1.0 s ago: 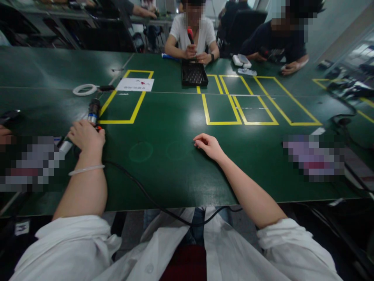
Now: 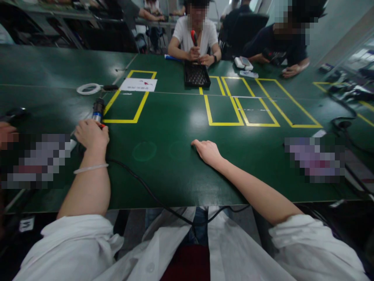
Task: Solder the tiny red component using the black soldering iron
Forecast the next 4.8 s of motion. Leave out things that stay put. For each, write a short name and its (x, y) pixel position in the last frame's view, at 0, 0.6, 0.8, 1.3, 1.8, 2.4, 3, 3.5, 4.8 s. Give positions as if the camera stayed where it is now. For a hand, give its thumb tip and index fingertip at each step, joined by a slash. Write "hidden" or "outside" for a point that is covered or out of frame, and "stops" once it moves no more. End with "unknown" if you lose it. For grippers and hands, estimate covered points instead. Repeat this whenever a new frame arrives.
tiny red component: (102, 126) (191, 141) (194, 142) stops
left hand: (126, 125)/(118, 123) (190, 142)/(190, 139) (195, 146)/(192, 140) (192, 143)/(191, 141) (194, 148)/(192, 143) (194, 145)/(192, 144) (194, 143)/(192, 146) (194, 146)/(192, 143) (194, 148)/(193, 145)

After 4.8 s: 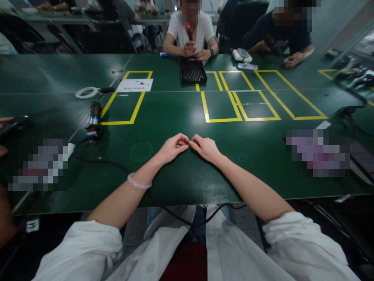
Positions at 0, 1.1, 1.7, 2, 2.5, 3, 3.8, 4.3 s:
black corded soldering iron / driver tool with blue label: (94, 121) (94, 121) (94, 121) (94, 121) (94, 121) (97, 121) (192, 128) (193, 128)
tiny red component: (189, 143) (190, 141) (192, 140) (193, 140) (191, 140) (190, 141) (196, 138) (197, 140)
left hand: (190, 147)/(188, 143) (188, 144)/(188, 142) (177, 135)/(178, 133) (156, 126)/(157, 122) (111, 128)/(89, 122) (120, 132)/(99, 131) (193, 144)/(190, 131) (194, 146)/(191, 131)
right hand: (189, 142)/(192, 144) (191, 144)/(192, 142) (193, 143)/(195, 140) (194, 143)/(195, 140) (192, 144)/(195, 143) (191, 144)/(194, 143) (197, 141)/(200, 141) (198, 142)/(199, 141)

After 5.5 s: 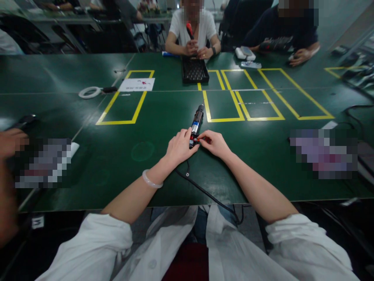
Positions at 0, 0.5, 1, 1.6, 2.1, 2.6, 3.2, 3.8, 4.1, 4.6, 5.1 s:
black corded soldering iron / driver tool with blue label: (195, 128) (193, 129) (160, 120) (93, 124) stops
tiny red component: (195, 140) (193, 140) (158, 130) (100, 131) (101, 132) (126, 129) (163, 124) (188, 141) (191, 141) (193, 143) (194, 141)
left hand: (197, 145)/(191, 129) (195, 143)/(191, 128) (164, 130)/(156, 119) (110, 131)/(94, 129) (107, 134)/(93, 127) (99, 130)/(95, 130) (162, 126)/(164, 124) (190, 141)/(188, 137) (191, 141)/(188, 139) (194, 145)/(191, 141) (194, 143)/(192, 139)
right hand: (201, 141)/(198, 141) (200, 141)/(196, 141) (201, 140)/(198, 141) (201, 141)/(198, 141) (201, 141)/(198, 141) (201, 141)/(198, 141) (200, 141)/(199, 142) (202, 138)/(198, 139) (197, 143)/(196, 140) stops

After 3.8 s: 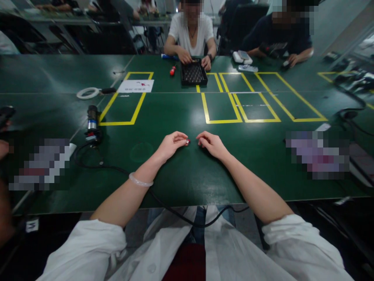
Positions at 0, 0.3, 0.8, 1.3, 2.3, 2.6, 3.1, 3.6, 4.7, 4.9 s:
left hand: (189, 142)/(187, 139) (190, 143)/(188, 140) (193, 146)/(190, 142) (193, 144)/(192, 140) (192, 145)/(197, 132) (192, 145)/(196, 132) (194, 145)/(195, 142) stops
right hand: (201, 139)/(197, 140) (196, 144)/(195, 141) (193, 148)/(193, 145) (194, 146)/(194, 145) (194, 145)/(194, 140) (194, 147)/(195, 140) (196, 140)/(197, 142) (195, 146)/(196, 140) (195, 143)/(196, 140) (196, 141)/(197, 142)

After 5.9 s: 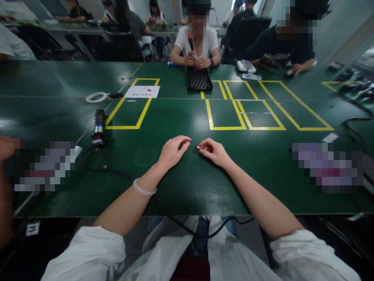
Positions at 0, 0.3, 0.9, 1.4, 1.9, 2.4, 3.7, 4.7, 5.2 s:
black corded soldering iron / driver tool with blue label: (99, 129) (99, 129) (99, 128) (141, 126) (184, 132) (189, 135) (185, 135) (116, 125) (117, 125)
tiny red component: (198, 148) (197, 148) (197, 149) (197, 147) (197, 147) (195, 146) (185, 147) (116, 134) (113, 130)
left hand: (189, 143)/(191, 142) (145, 127)/(141, 122) (116, 138)/(99, 135) (152, 138)/(142, 129) (188, 151)/(184, 134) (192, 154)/(190, 138) (186, 149)/(185, 135) (121, 134)/(112, 127) (118, 131)/(113, 129)

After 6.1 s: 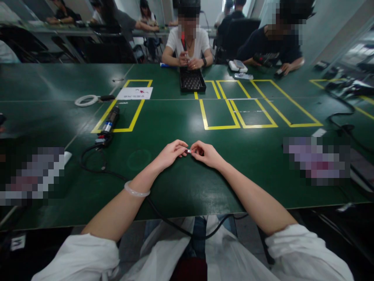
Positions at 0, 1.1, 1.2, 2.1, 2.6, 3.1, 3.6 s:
left hand: (187, 149)/(187, 147) (189, 154)/(188, 151) stops

